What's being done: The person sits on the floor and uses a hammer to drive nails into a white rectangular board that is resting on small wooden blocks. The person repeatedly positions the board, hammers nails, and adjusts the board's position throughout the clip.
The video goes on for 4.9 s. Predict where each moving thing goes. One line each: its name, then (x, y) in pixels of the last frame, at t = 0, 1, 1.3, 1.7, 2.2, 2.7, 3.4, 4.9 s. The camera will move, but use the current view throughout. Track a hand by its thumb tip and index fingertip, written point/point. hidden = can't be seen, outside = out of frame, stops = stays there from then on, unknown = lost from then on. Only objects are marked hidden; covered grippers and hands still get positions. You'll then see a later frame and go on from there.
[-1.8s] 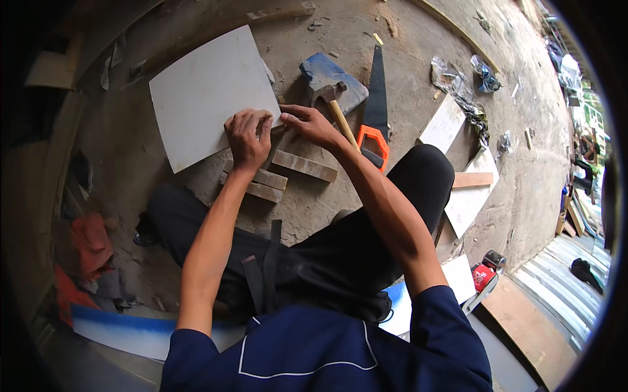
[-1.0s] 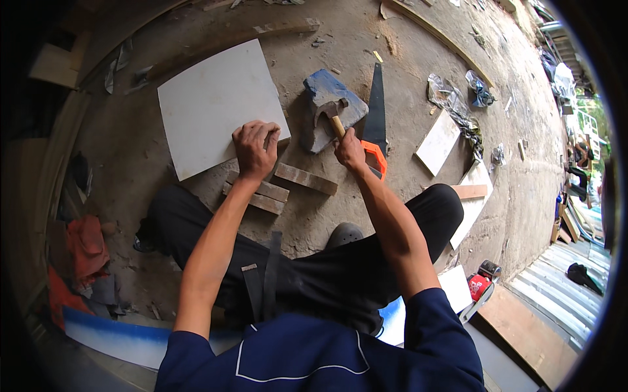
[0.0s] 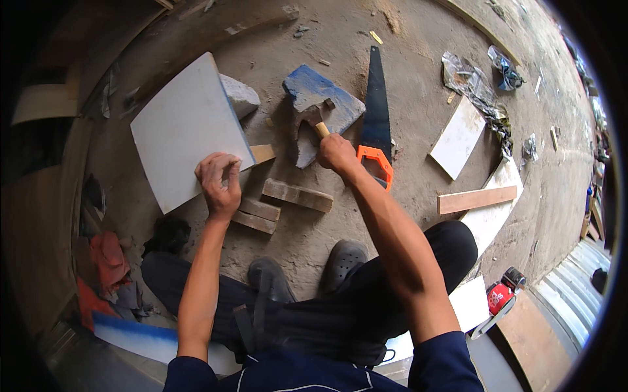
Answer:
claw hammer with wooden handle: (322, 129) (258, 186) (265, 185) (265, 188) (261, 187) (260, 183) (265, 184) (259, 178)
large white rectangular board: (188, 130) (180, 140) stops
left hand: (237, 163)/(236, 160) (250, 154)/(244, 149) (250, 152)/(247, 149) (249, 151)/(245, 147) (250, 152)/(245, 148) (251, 151)/(247, 146) stops
right hand: (322, 152)/(328, 148) (268, 191)/(284, 204) (272, 187)/(288, 198) (272, 190)/(288, 200) (269, 192)/(286, 198) (270, 190)/(287, 196) (273, 187)/(288, 196) (267, 186)/(283, 187)

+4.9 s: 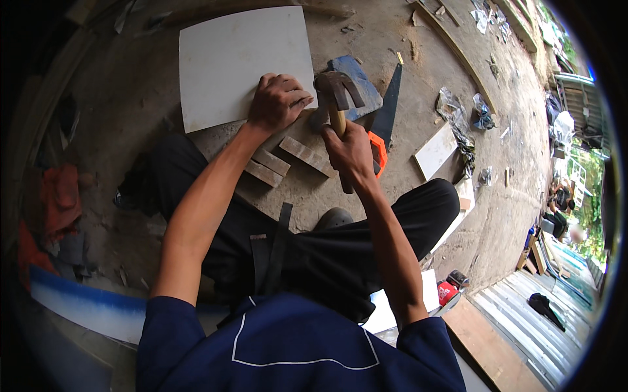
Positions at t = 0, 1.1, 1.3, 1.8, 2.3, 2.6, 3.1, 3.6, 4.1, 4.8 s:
claw hammer with wooden handle: (338, 118) (332, 120) (336, 121) (336, 118) (341, 107) (332, 102) (326, 96) (333, 94) stops
left hand: (310, 101)/(306, 98) (308, 101)/(304, 100) (308, 100)/(303, 99) (304, 103)/(301, 97) (301, 124)/(288, 123) (286, 102)/(280, 106) (286, 102)/(276, 101) (290, 101)/(280, 101) (300, 122)/(286, 105) (302, 110)/(305, 96)
right hand: (324, 130)/(330, 138) (321, 135)/(328, 143) (322, 132)/(328, 140) (322, 130)/(327, 138) (323, 117)/(325, 114) (314, 108)/(314, 103) (304, 103)/(310, 101) (312, 101)/(316, 103) stops

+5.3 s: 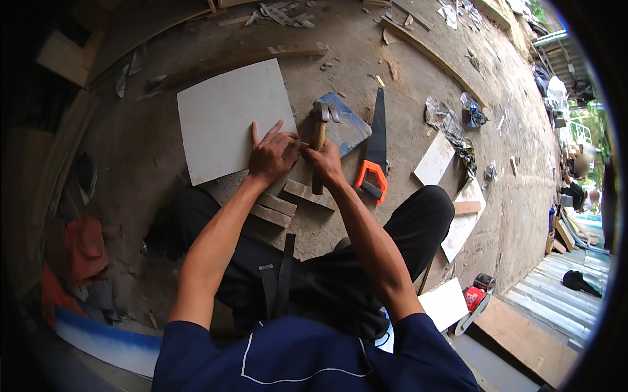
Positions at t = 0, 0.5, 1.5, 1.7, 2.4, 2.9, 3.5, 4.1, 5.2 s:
left hand: (297, 148)/(293, 145) (295, 149)/(294, 143) (294, 147)/(287, 144) (296, 149)/(287, 147) (288, 151)/(288, 145) (291, 150)/(290, 147) (288, 166)/(285, 165) (292, 161)/(290, 166) (295, 165)/(289, 158)

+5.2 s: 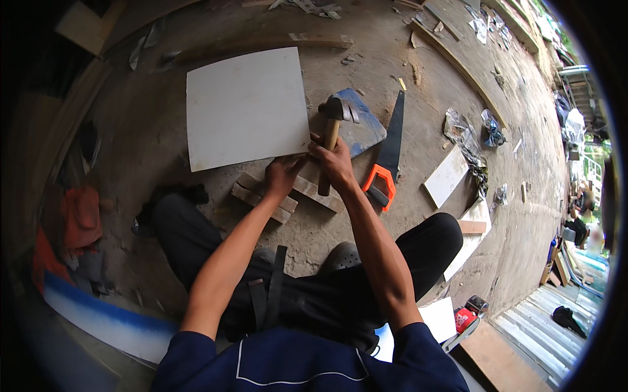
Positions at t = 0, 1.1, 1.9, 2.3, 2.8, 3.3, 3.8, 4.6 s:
claw hammer with wooden handle: (332, 133) (329, 135) (335, 137) (339, 141) (338, 172) (329, 164) stops
left hand: (304, 159)/(299, 151) (307, 143)/(307, 136) (306, 157)/(307, 135) (303, 154)/(304, 132) (299, 156)/(300, 132) (298, 156)/(298, 133) (298, 155)/(299, 131) (283, 147)/(298, 130)
right hand: (311, 144)/(315, 136) (314, 143)/(317, 133) (319, 145)/(322, 135) (323, 146)/(328, 147) (319, 176)/(324, 189) (316, 174)/(322, 178) (318, 170)/(324, 176) (318, 168)/(322, 171)

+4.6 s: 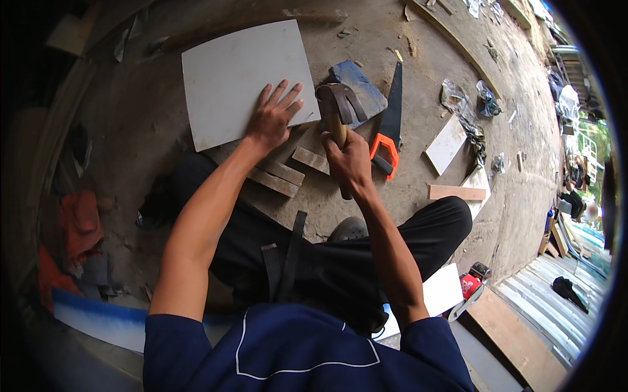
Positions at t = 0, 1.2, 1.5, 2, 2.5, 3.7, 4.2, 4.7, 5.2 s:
claw hammer with wooden handle: (338, 129) (332, 138) (334, 135) (331, 138) (355, 130) (335, 148) (333, 161) (341, 167) (341, 167)
left hand: (285, 121)/(300, 103) (285, 118)/(301, 101) (283, 118)/(300, 101) (281, 119)/(297, 102) (287, 114)/(280, 125) (270, 111)/(271, 110) (248, 115)/(257, 114) (259, 113)/(251, 111) (256, 113)/(249, 113)
right hand: (326, 138)/(329, 142) (321, 148)/(325, 153) (321, 148)/(325, 152) (325, 149)/(330, 151) (343, 143)/(346, 146) (327, 160)/(337, 155) (329, 167)/(339, 155) (304, 131)/(300, 108) (298, 133)/(299, 109)

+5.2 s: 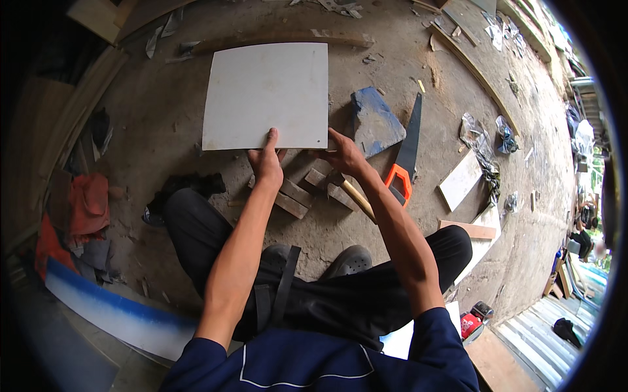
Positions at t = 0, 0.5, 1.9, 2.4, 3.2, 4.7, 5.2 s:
left hand: (275, 129)/(268, 128) (274, 130)/(267, 128) (306, 141)/(307, 129) (297, 147)/(301, 124) (311, 154)/(317, 137) (325, 153)/(322, 137) (290, 139)/(289, 149)
right hand: (314, 154)/(317, 130) (314, 154)/(316, 133) (360, 150)/(362, 148) (350, 149)/(352, 149) (366, 158)/(367, 152) (355, 169)/(358, 163) (342, 144)/(340, 143)

